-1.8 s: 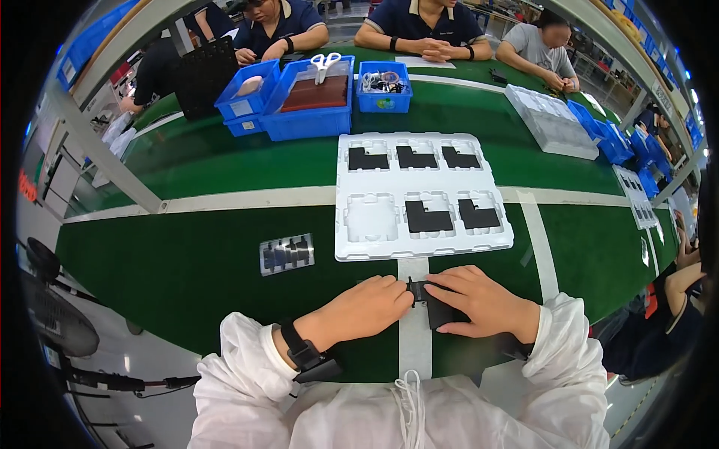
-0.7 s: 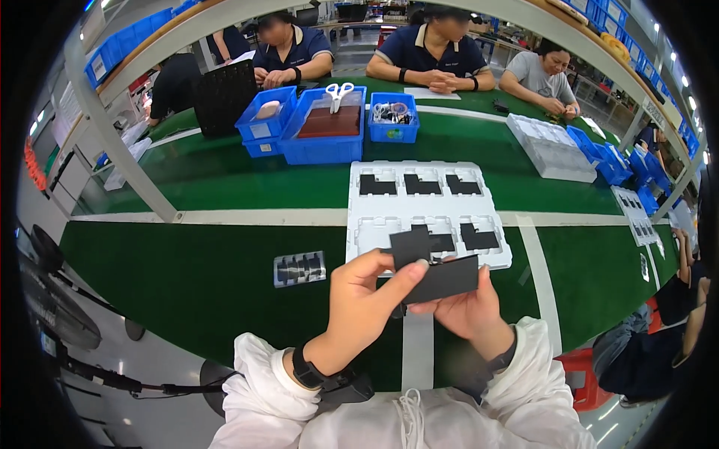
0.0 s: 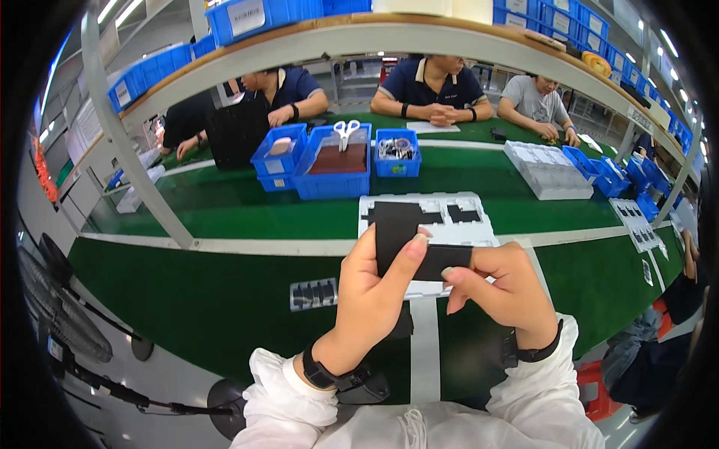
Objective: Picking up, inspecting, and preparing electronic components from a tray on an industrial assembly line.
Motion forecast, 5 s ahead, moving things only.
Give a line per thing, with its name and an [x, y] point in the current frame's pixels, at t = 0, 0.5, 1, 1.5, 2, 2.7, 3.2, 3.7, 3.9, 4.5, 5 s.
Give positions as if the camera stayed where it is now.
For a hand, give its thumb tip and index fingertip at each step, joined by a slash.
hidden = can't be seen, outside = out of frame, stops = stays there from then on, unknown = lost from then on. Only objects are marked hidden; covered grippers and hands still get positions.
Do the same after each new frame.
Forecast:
black L-shaped battery: [418, 256] [442, 273] [442, 292] [437, 314] [437, 307] [403, 286] [413, 273] [425, 271] [406, 270] [430, 280] [421, 272]
left hand: [421, 247]/[422, 230] [442, 271]/[448, 257] [435, 281]/[448, 272] [436, 307]/[430, 312] [432, 302]/[435, 302] [381, 284]/[327, 173] [408, 254]/[410, 221] [453, 339]/[430, 205] [428, 301]/[427, 208] [429, 307]/[458, 229] [412, 296]/[443, 216]
right hand: [453, 279]/[461, 287] [476, 267]/[480, 262] [467, 275]/[473, 277] [457, 305]/[464, 300] [456, 275]/[464, 271] [401, 257]/[385, 301] [430, 257]/[421, 254] [444, 242]/[413, 236] [444, 253]/[440, 234] [464, 254]/[474, 256] [461, 256]/[467, 252]

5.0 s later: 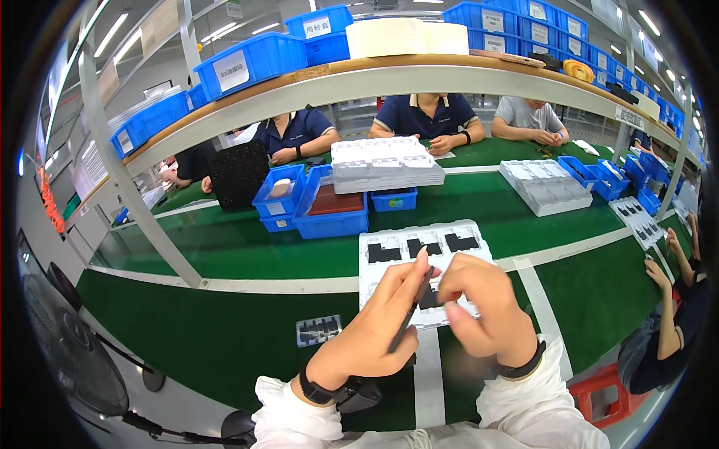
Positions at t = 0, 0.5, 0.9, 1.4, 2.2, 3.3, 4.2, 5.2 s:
black L-shaped battery: [411, 309] [398, 305] [407, 304] [408, 313] [413, 317] [400, 280] [396, 296] [389, 302]
left hand: [406, 331]/[427, 256] [400, 340]/[405, 243] [405, 332]/[408, 254] [404, 313]/[405, 265] [410, 337]/[404, 265] [381, 286]/[368, 259] [364, 310]/[367, 308] [407, 365]/[406, 337]
right hand: [448, 292]/[453, 288] [427, 293]/[414, 300] [422, 300]/[421, 305] [419, 311]/[423, 311] [425, 307]/[424, 314] [440, 269]/[426, 263] [412, 289]/[416, 296] [421, 297]/[434, 306]

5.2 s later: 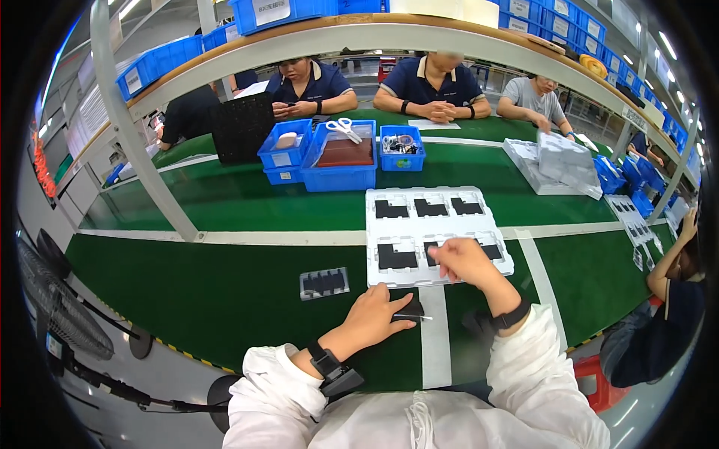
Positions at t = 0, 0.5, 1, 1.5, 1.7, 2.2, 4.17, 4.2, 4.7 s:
black L-shaped battery: [433, 255] [433, 255] [433, 255] [433, 255] [433, 255] [433, 255] [442, 291] [440, 292] [434, 299]
clear sheet of black stickers: [409, 311] [429, 289] [424, 301] [421, 304] [419, 303] [425, 316] [433, 318] [433, 318] hidden
clear backing film strip: hidden [414, 276] [425, 285] [423, 285] [423, 285] [528, 272] [525, 278] stops
left hand: [412, 325]/[412, 296] [418, 293]/[407, 254] [421, 300]/[414, 268] [419, 301]/[417, 283] [416, 300]/[413, 283] [418, 308]/[417, 298] [432, 286]/[428, 258] [431, 287]/[428, 260] [407, 275]/[427, 257]
right hand: [430, 254]/[441, 265] [444, 281]/[447, 276] [432, 295]/[443, 288] [433, 293]/[441, 288] [436, 291]/[444, 288] [527, 262]/[528, 267] [459, 289]/[448, 289] [457, 290]/[447, 290] [452, 291]/[441, 299]

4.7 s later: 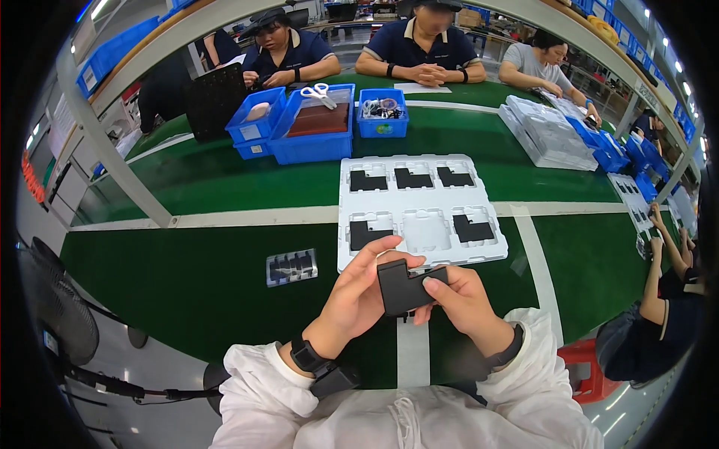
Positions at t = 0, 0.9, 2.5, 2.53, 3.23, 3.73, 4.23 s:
black L-shaped battery: [409, 290] [416, 289] [428, 304] [428, 303] [462, 287] [449, 308] [447, 309]
left hand: [372, 264]/[400, 240] [403, 289]/[413, 246] [390, 287]/[417, 274] [390, 287]/[417, 273] [386, 330]/[402, 316] unknown
right hand: [430, 281]/[418, 288] [435, 283]/[424, 287] [485, 277]/[398, 300] [485, 277]/[398, 301] [516, 276]/[434, 267] [446, 332]/[435, 292] [448, 331]/[433, 296]

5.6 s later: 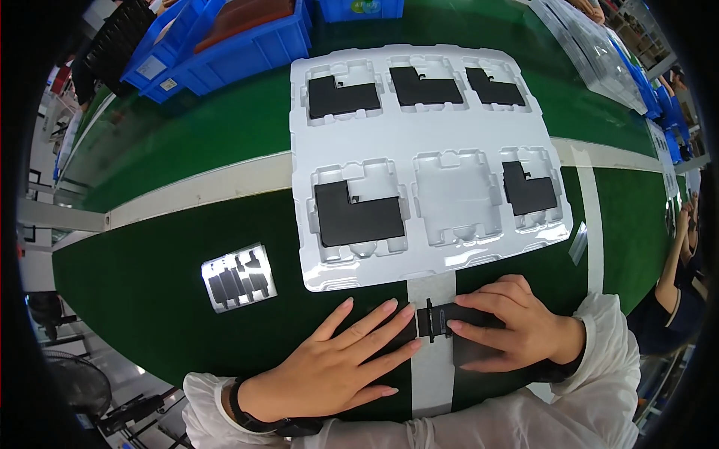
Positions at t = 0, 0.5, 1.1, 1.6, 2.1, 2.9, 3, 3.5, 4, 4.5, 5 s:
black L-shaped battery: [476, 335] [476, 336] [475, 336] [473, 336] [473, 335] [473, 334] [474, 332] [505, 364] [468, 396] [453, 403] outside
clear sheet of black stickers: hidden hidden hidden hidden [404, 327] [422, 323] [421, 319] hidden hidden hidden hidden

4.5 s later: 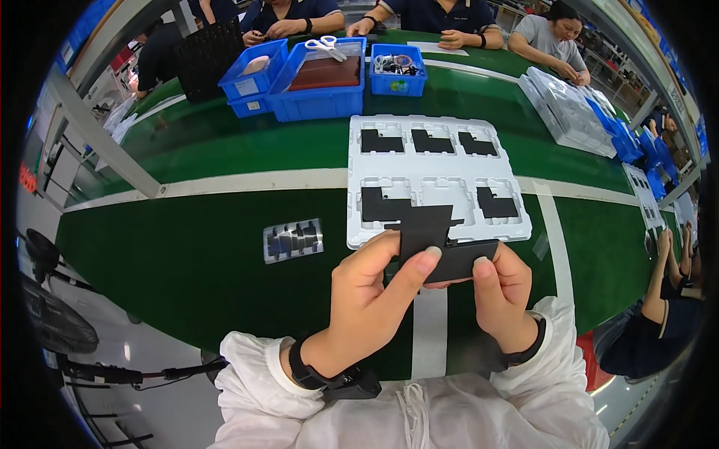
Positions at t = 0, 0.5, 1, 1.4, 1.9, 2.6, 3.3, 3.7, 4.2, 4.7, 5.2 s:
black L-shaped battery: [443, 254] [419, 269] [429, 289] [435, 319] [425, 306] [401, 270] [476, 215] [460, 208] [465, 226] [449, 217] [471, 231]
left hand: [431, 257]/[435, 246] [419, 260]/[429, 248] [422, 282]/[436, 269] [419, 304]/[431, 302] [415, 302]/[432, 297] [415, 282]/[419, 266] [458, 269]/[347, 56] [450, 188]/[421, 123] [390, 162]/[460, 147] [476, 276]/[488, 128] [468, 284]/[511, 173]
right hand: [478, 259]/[455, 259] [463, 259]/[469, 245] [458, 275]/[464, 272] [454, 289]/[457, 290] [460, 254]/[454, 250] [448, 294]/[425, 256] [481, 187]/[459, 236] [524, 201]/[459, 178] [491, 192]/[454, 205] [513, 191]/[495, 185] [519, 206]/[532, 207]

